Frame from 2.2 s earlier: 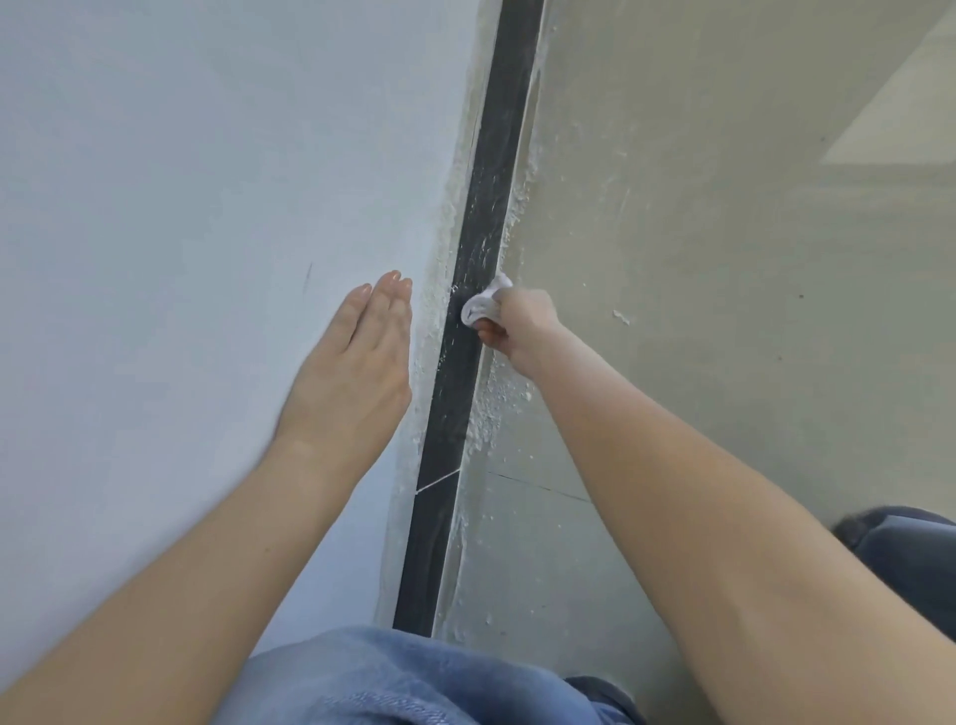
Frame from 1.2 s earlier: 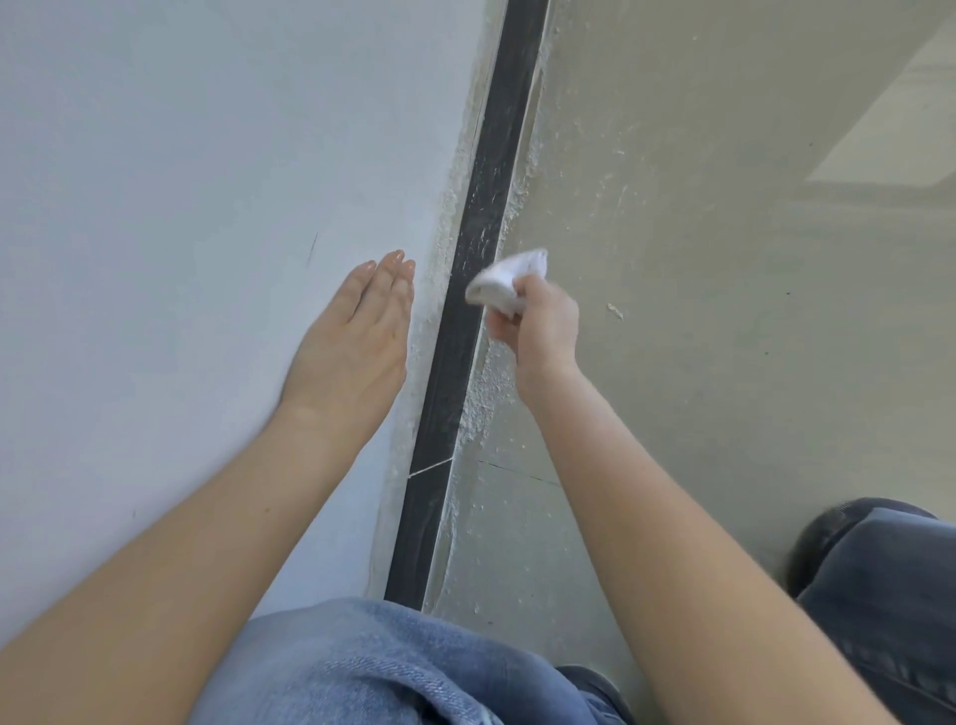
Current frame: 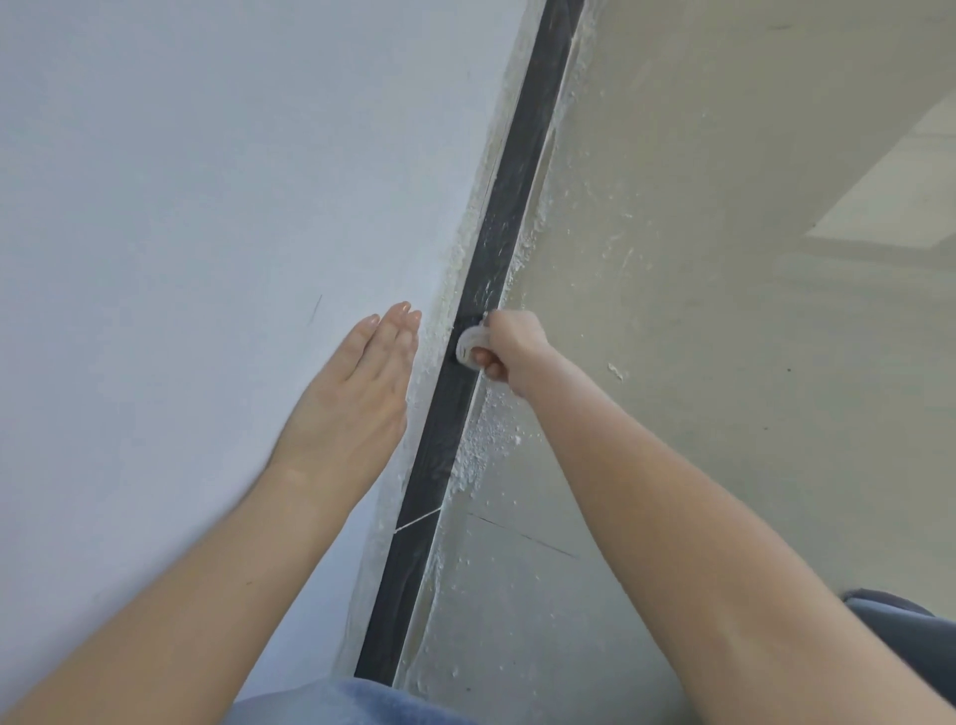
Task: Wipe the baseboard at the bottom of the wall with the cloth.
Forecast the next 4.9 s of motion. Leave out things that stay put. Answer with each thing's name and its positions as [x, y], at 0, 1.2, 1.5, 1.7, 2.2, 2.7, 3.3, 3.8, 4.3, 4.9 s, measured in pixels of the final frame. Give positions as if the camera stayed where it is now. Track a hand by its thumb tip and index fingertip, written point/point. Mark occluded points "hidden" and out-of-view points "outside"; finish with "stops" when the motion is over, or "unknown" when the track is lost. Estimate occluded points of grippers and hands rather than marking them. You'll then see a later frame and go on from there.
white cloth: [472, 345] [469, 386] [502, 218] [557, 200] [496, 327] [550, 145] [506, 192] [494, 285] [556, 133] [564, 32]
left hand: [407, 389]/[420, 316] [410, 371]/[417, 299] [419, 350]/[424, 274] [455, 263]/[463, 184] [466, 143]/[467, 72] [474, 153]/[483, 67] [473, 158]/[490, 69] [472, 158]/[489, 69] [480, 139]/[494, 66] [521, 35]/outside
right hand: [494, 341]/[474, 339] [481, 370]/[470, 385] [511, 226]/[505, 227] [578, 186]/[565, 203] [509, 308]/[502, 329] [567, 137]/[553, 156] [517, 183]/[508, 184] [506, 274]/[500, 285] [558, 140]/[555, 140] [580, 27]/[569, 38]

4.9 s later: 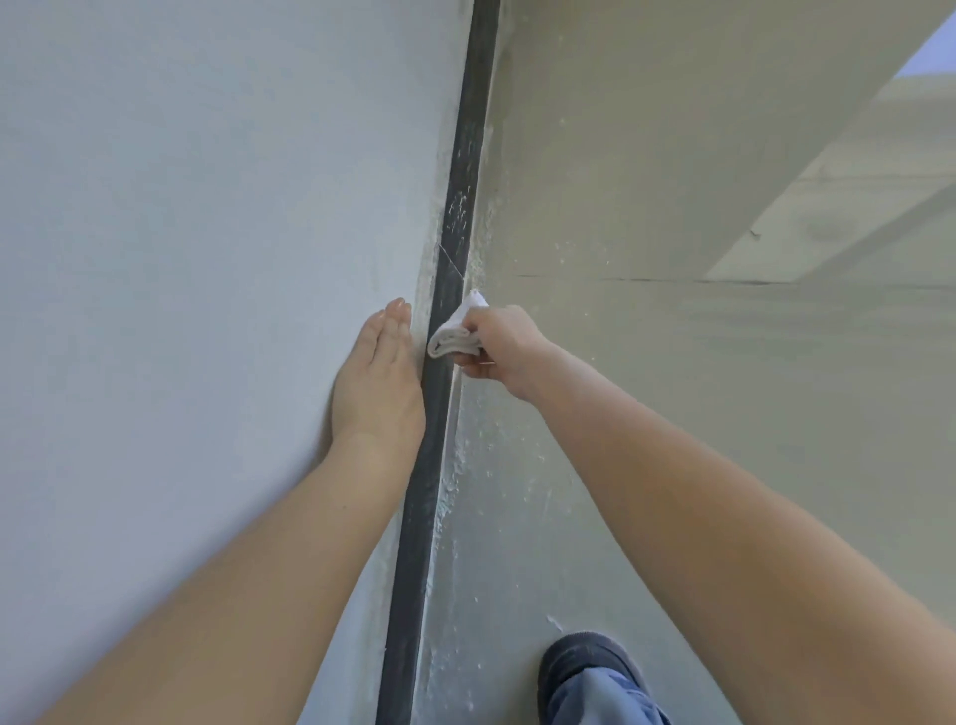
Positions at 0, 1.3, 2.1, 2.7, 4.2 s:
white cloth: [454, 330] [465, 365] [451, 403] [465, 224] [462, 187]
left hand: [413, 368]/[420, 306] [422, 304]/[433, 238] [415, 298]/[435, 239] [420, 297]/[435, 239] [453, 142]/[453, 73]
right hand: [469, 327]/[460, 333] [475, 341]/[458, 380] [461, 378]/[454, 407] [477, 235]/[462, 238] [479, 177]/[463, 177]

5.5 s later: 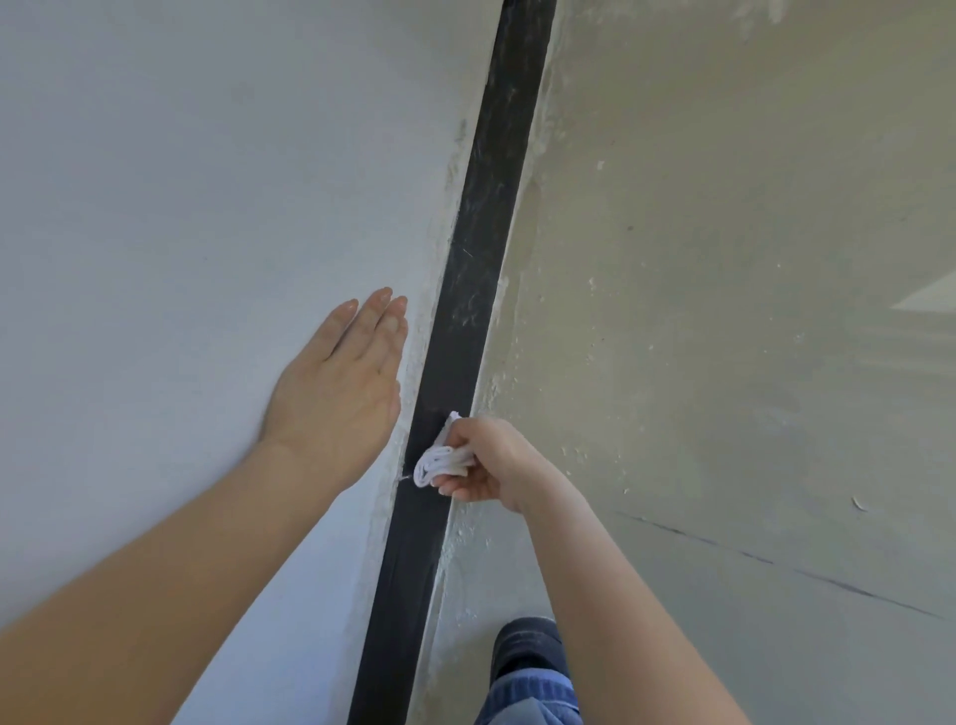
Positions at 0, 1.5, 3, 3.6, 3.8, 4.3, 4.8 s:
white cloth: [441, 459] [513, 128] [481, 331] [528, 171] [484, 327] [506, 125] [500, 225]
left hand: [408, 372]/[416, 297] [405, 232]/[415, 153] [427, 195]/[445, 133] [436, 210]/[446, 129] [434, 215]/[444, 132] [448, 200]/[453, 116] [464, 152]/[471, 65]
right hand: [458, 449]/[440, 469] [519, 107]/[528, 124] [486, 313]/[485, 327] [536, 172]/[516, 169] [495, 315]/[474, 331] [520, 124]/[503, 127] [513, 214]/[499, 217]

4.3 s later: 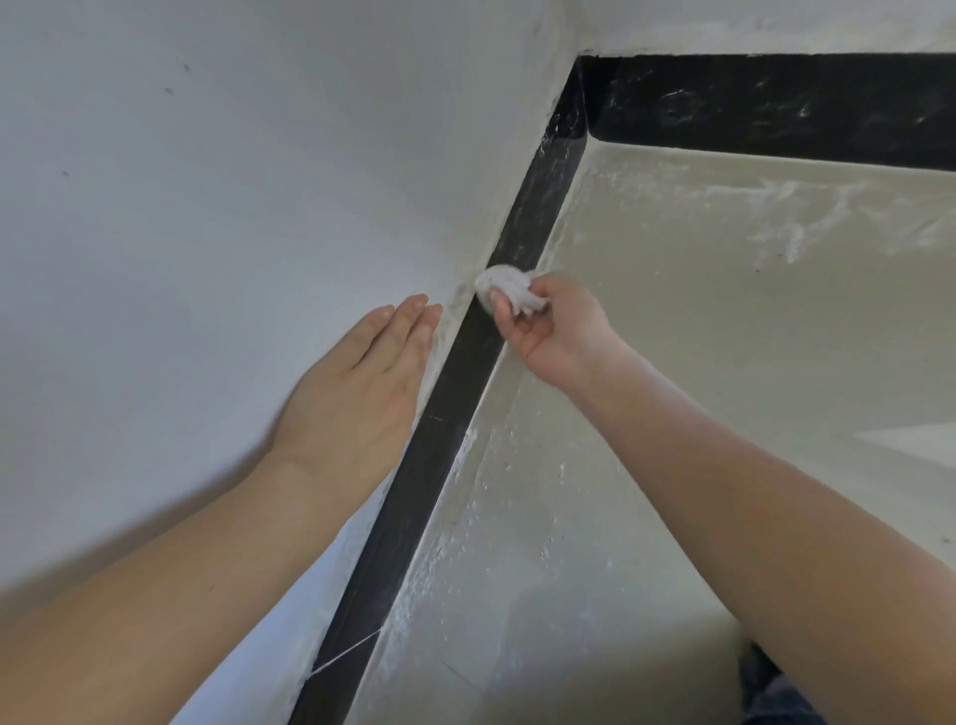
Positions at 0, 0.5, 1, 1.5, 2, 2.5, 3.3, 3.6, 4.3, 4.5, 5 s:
white cloth: [508, 288] [481, 383] [537, 309] [553, 210] [508, 270] [508, 287] [605, 104] [575, 139] [596, 122] [551, 167] [588, 147]
left hand: [425, 391]/[449, 313] [455, 337]/[480, 259] [433, 329]/[448, 255] [469, 272]/[494, 191] [476, 277]/[496, 191] [477, 272]/[491, 190] [520, 238]/[525, 154] [499, 239]/[488, 169] [519, 224]/[506, 150] [509, 221]/[491, 153] [517, 232]/[518, 154]
right hand: [522, 295]/[504, 285] [497, 373]/[481, 375] [546, 303]/[530, 312] [566, 208]/[547, 206] [517, 257]/[500, 268] [515, 278]/[510, 285] [608, 119]/[613, 115] [580, 157]/[572, 157] [590, 106]/[573, 111] [567, 200]/[552, 147] [586, 122]/[579, 131]

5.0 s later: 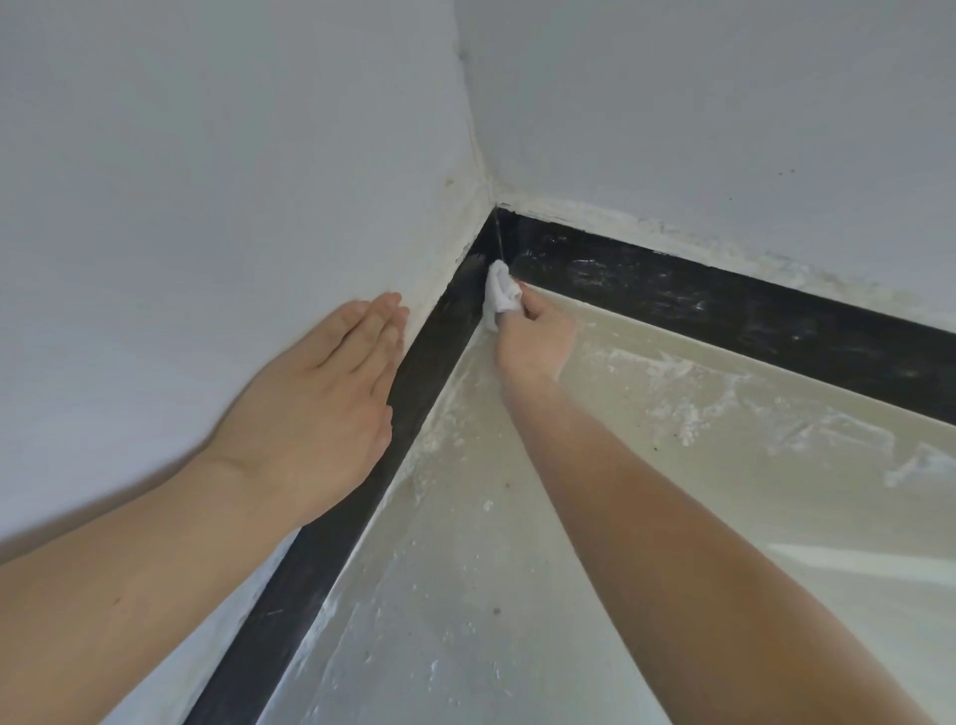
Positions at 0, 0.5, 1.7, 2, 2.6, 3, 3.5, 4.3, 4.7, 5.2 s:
white cloth: [500, 293] [487, 331] outside outside outside outside outside outside outside outside
left hand: [402, 399]/[415, 309] [390, 402]/[419, 315] [923, 312]/outside outside outside outside outside outside outside outside
right hand: [499, 271]/[494, 273] [483, 315]/[477, 327] outside outside outside outside outside outside outside outside

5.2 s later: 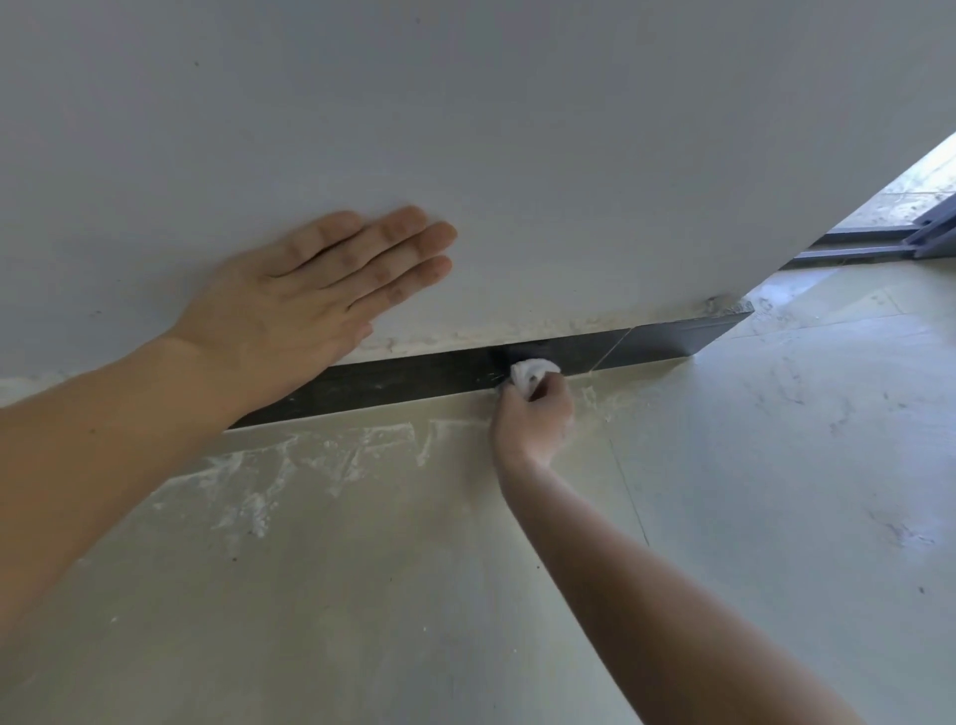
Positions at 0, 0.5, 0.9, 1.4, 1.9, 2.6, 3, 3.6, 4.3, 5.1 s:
white cloth: [532, 375] [499, 401] [363, 397] [356, 389] [488, 406] [257, 443] [176, 514] outside outside [18, 471]
left hand: [383, 312]/[448, 253] [274, 316]/[319, 247] [224, 313]/[249, 235] [205, 319]/[220, 235] [219, 323]/[227, 235] [222, 354]/[224, 240] outside outside outside outside
right hand: [513, 394]/[515, 387] [483, 412]/[492, 422] [358, 421]/[363, 398] [357, 408]/[371, 402] [474, 418]/[477, 432] [256, 460]/[271, 468] [190, 505]/[174, 478] outside outside/[10, 471] [121, 502]/[105, 506]

